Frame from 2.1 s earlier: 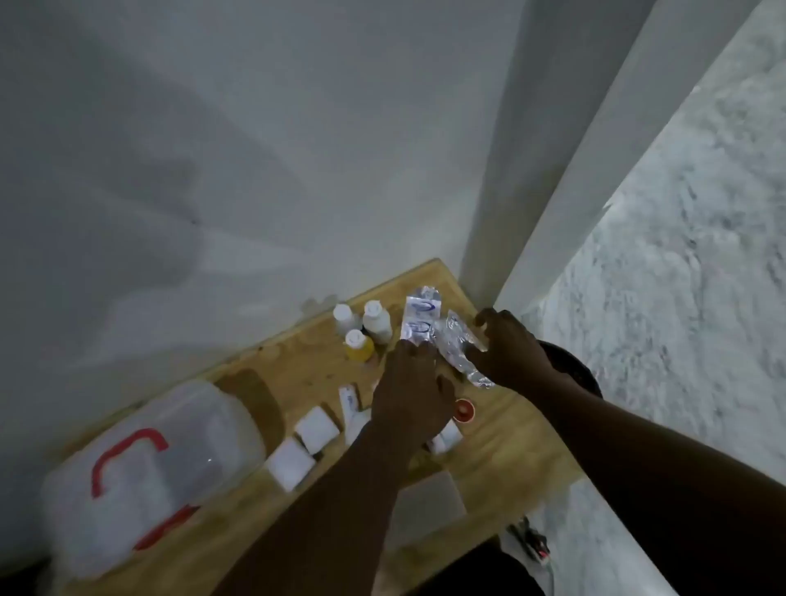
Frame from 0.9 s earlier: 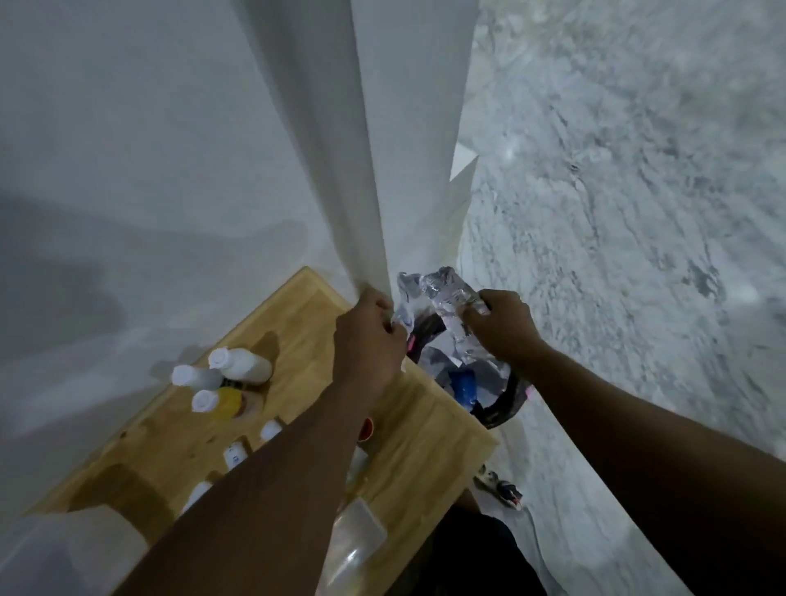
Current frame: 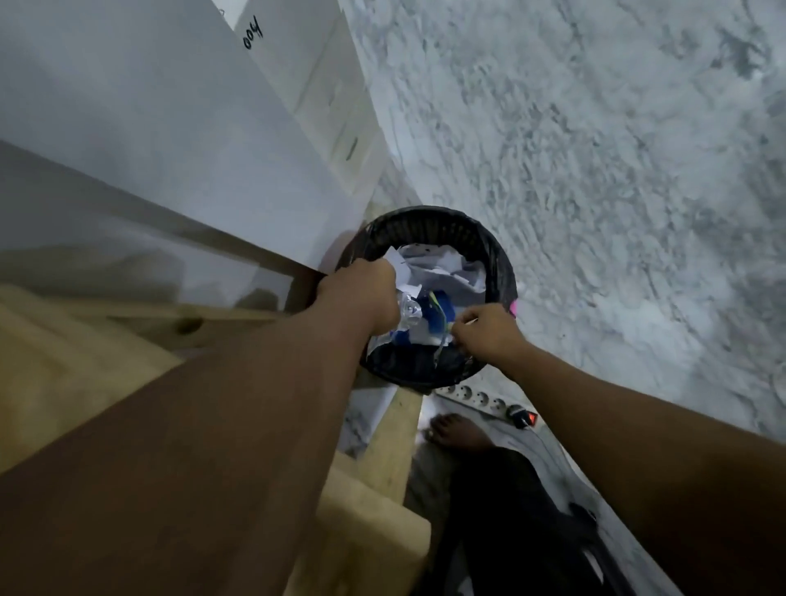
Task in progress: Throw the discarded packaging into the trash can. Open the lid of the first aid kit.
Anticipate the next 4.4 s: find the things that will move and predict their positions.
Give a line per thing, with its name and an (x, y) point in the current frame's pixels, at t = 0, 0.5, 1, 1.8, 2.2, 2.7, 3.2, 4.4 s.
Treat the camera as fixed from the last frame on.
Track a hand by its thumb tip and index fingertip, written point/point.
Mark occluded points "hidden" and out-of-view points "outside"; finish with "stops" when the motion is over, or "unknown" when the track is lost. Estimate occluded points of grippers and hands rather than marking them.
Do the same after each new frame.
white printed wrapper: (404, 299) (398, 286) (318, 362) hidden hidden hidden hidden hidden
left hand: (388, 304)/(380, 299) (402, 315)/(389, 299) (262, 242)/(243, 188) unknown
right hand: (457, 327)/(466, 345) (459, 310)/(462, 320) (304, 205)/(301, 188) unknown

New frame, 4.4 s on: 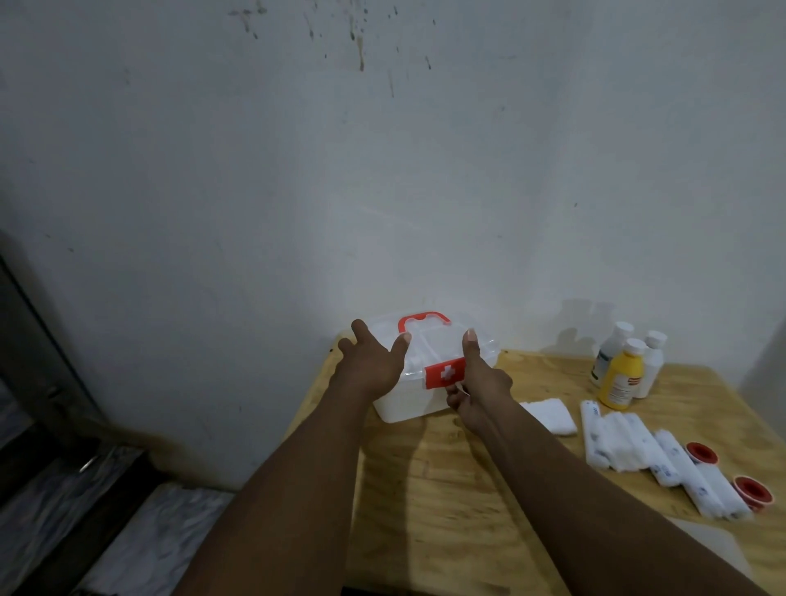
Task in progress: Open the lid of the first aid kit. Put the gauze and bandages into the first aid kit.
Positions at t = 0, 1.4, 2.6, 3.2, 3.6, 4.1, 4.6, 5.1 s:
white first aid kit box: (425, 383) (443, 397) (436, 415) (448, 439) (459, 459) (462, 461) (459, 460) (451, 457)
clear kit lid with red handle and latch: (430, 344) (423, 310) (432, 344) (447, 366) stops
flat translucent packet: (715, 544) (715, 544) (715, 544) (715, 544) (715, 544) (652, 482) (503, 432) (467, 429)
left hand: (406, 334)/(358, 323) (400, 313)/(374, 306) (379, 340)/(374, 353) (363, 401)/(365, 376) (369, 419)/(367, 389) (371, 397)/(371, 396) (372, 394)/(370, 405) (373, 400)/(372, 407)
right hand: (469, 328)/(472, 366) (469, 275)/(463, 281) (478, 334)/(493, 335) (517, 389)/(521, 379) (638, 545)/(623, 487) (599, 473)/(643, 440) (466, 417)/(507, 370) (466, 452)/(478, 423)

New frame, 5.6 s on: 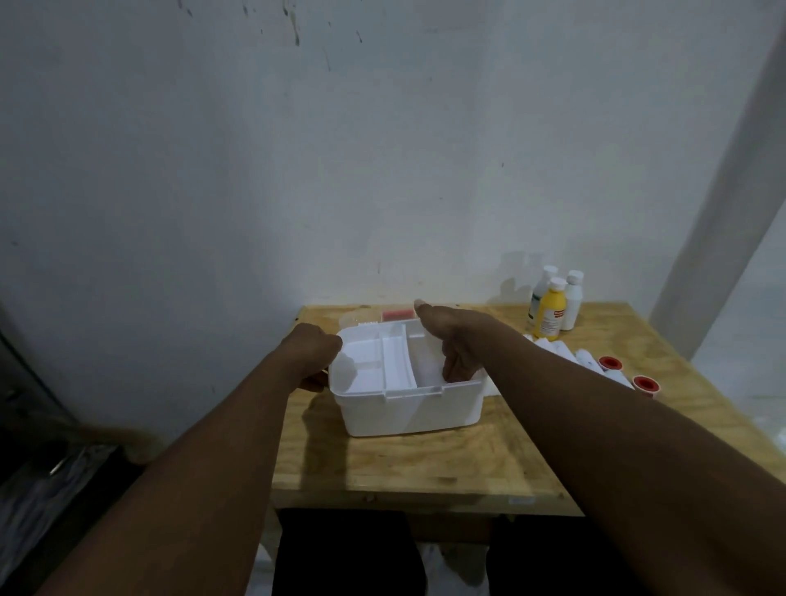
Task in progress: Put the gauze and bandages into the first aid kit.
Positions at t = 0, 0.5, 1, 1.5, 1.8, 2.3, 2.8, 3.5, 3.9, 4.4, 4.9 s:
white first aid kit box: (408, 381) (401, 381) (400, 381) (408, 378) (417, 374) (425, 375) (425, 374) (429, 376) (429, 376) (429, 376) (432, 365)
flat translucent packet: (429, 366) (437, 365) (444, 365) stops
short wrapped bandage roll: (619, 380) (619, 380) (619, 380) (619, 380) (619, 380) (619, 380) hidden hidden hidden (601, 324) (601, 299)
left hand: (337, 345)/(335, 354) (338, 346)/(335, 356) (337, 345)/(333, 356) (361, 331)/(338, 327) (365, 334)/(349, 320) (369, 340)/(356, 320) (369, 338)/(357, 321) (368, 336)/(358, 320) (369, 337)/(359, 320) (369, 337)/(360, 321) (364, 338)/(367, 315)
right hand: (422, 305)/(427, 344) (398, 295)/(397, 347) (386, 306)/(383, 350) (456, 298)/(468, 312) (515, 310)/(523, 314) (525, 317)/(523, 353) (611, 382)/(615, 376) (601, 386)/(612, 371) (592, 396)/(606, 373) (607, 347)/(608, 340) (613, 346)/(616, 350)

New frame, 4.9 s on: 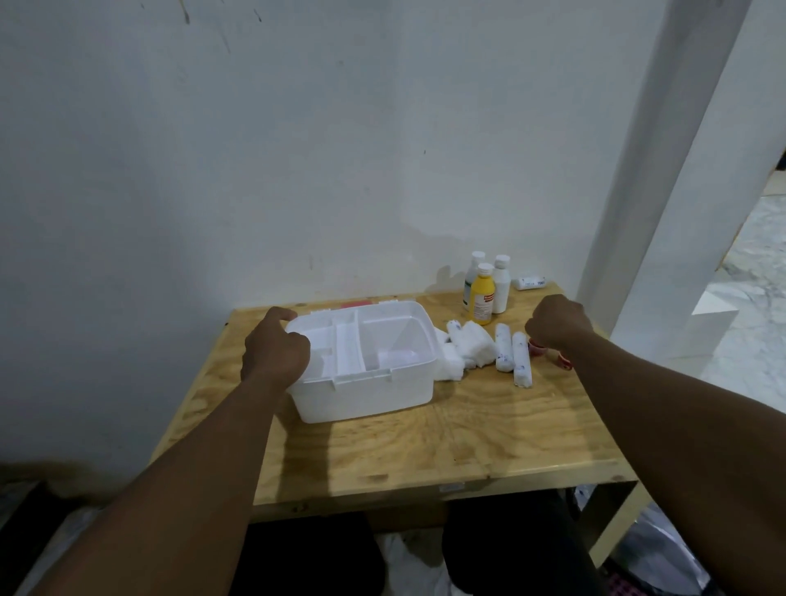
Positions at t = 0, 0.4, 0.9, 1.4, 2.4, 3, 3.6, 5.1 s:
white first aid kit box: (365, 361) (369, 340) (370, 340) (370, 339) (368, 348) (360, 364) (358, 358) (358, 358)
short wrapped bandage roll: (529, 283) (529, 283) (522, 280) (516, 277) (452, 245) (344, 358) hidden (335, 342)
red tape roll: (536, 348) (536, 348) (536, 348) (536, 348) (536, 348) (536, 348) (536, 348) (342, 263)
red tape roll: (565, 361) (565, 361) (565, 361) (565, 361) (565, 361) (565, 361) (565, 361) (369, 285)
left hand: (290, 340)/(294, 315) (295, 327)/(299, 303) (295, 324)/(301, 304) (294, 323)/(298, 303) (296, 328)/(300, 307) (294, 333)/(292, 312) (390, 281)/(388, 259) (349, 260)/(345, 263)
right hand: (539, 326)/(541, 329) (516, 307)/(522, 305) (515, 319)/(522, 289) (523, 305)/(528, 278) (449, 243)/(457, 236) (337, 343)/(349, 337) (491, 262)/(485, 265) (360, 294)/(371, 292)

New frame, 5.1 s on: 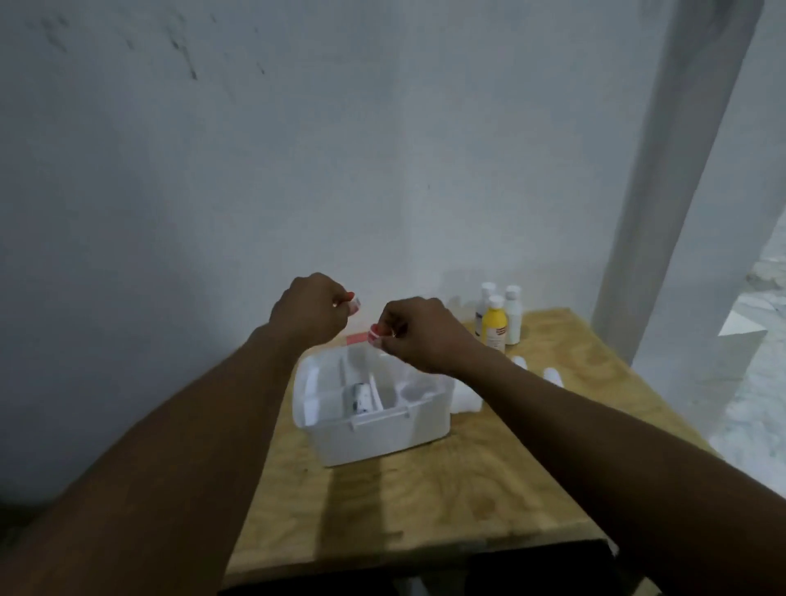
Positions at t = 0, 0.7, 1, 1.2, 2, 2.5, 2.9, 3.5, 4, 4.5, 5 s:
red tape roll: (351, 304) (350, 338) (367, 348) (362, 352) (360, 351) (348, 361) (343, 362) (335, 363) stops
red tape roll: (378, 334) (352, 376) (341, 379) stops
white gauze pad: (465, 398) (465, 398) (465, 398) (465, 398) (465, 398) (465, 398) (465, 398) (463, 399) (471, 380) (357, 302) (283, 340)
white gauze pad: (496, 374) (496, 374) (496, 374) (496, 374) (496, 374) (496, 374) (495, 373) (493, 371) (506, 345) (428, 315) (287, 400)
left hand: (358, 301)/(354, 302) (358, 341)/(345, 338) (369, 354)/(363, 349) (359, 354)/(357, 350) (357, 351)/(356, 347) (347, 357)/(340, 362) (356, 343)/(357, 343) (458, 382)/(454, 363) (460, 386)/(462, 360) (350, 310)/(356, 307) (280, 340)/(269, 335)
right hand: (369, 338)/(381, 335) (369, 364)/(359, 364) (397, 353)/(385, 353) (394, 361)/(384, 358) (390, 364)/(381, 359) (374, 369)/(365, 361) (427, 326)/(417, 320) (493, 378)/(493, 366) (496, 349)/(502, 346) (418, 301)/(419, 307) (301, 390)/(296, 380)

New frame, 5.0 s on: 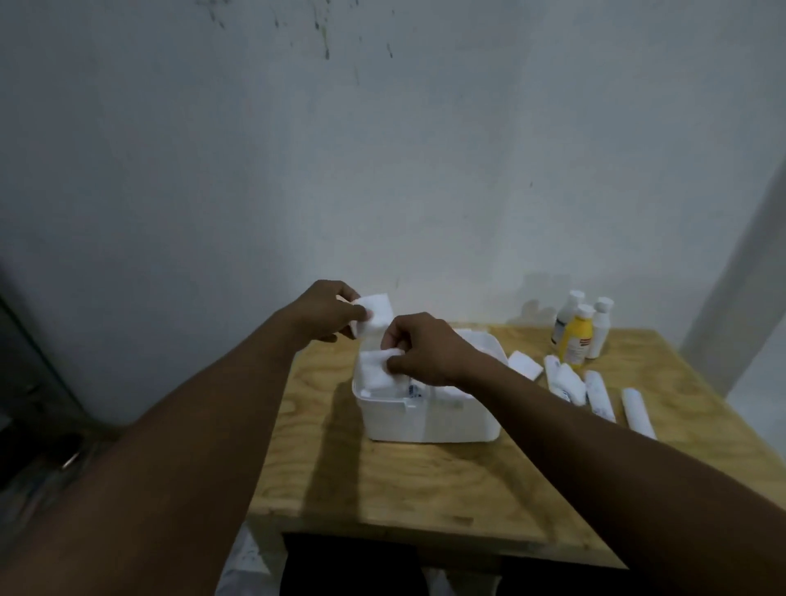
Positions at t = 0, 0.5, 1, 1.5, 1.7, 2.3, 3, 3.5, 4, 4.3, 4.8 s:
white gauze pad: (372, 315) (386, 340) (388, 342) (381, 347) (378, 349) (378, 349) (378, 349) (378, 349) hidden hidden hidden
white gauze pad: (523, 366) (523, 366) (523, 366) (523, 366) (523, 366) (533, 375) (519, 300) (384, 304) (380, 337) stops
white gauze pad: (571, 383) (571, 383) (571, 383) (571, 383) (576, 390) (577, 365) (564, 332) (407, 343) (380, 371) (374, 379) (372, 383)
left hand: (370, 314)/(360, 308) (384, 338)/(380, 335) (382, 346)/(378, 337) (493, 328)/(491, 317) (517, 348)/(514, 336) (520, 364)/(523, 352) (508, 308)/(509, 303) (382, 309)/(379, 306) (377, 343)/(379, 332) (384, 336)/(376, 339) (382, 344)/(369, 334)
right hand: (390, 364)/(386, 354) (385, 372)/(383, 365) (397, 361)/(394, 368) (562, 347)/(552, 340) (558, 378)/(567, 374) (561, 371)/(583, 372) (574, 335)/(563, 333) (419, 336)/(419, 332) (391, 370)/(388, 356) (388, 366)/(375, 368) (388, 377)/(370, 377)

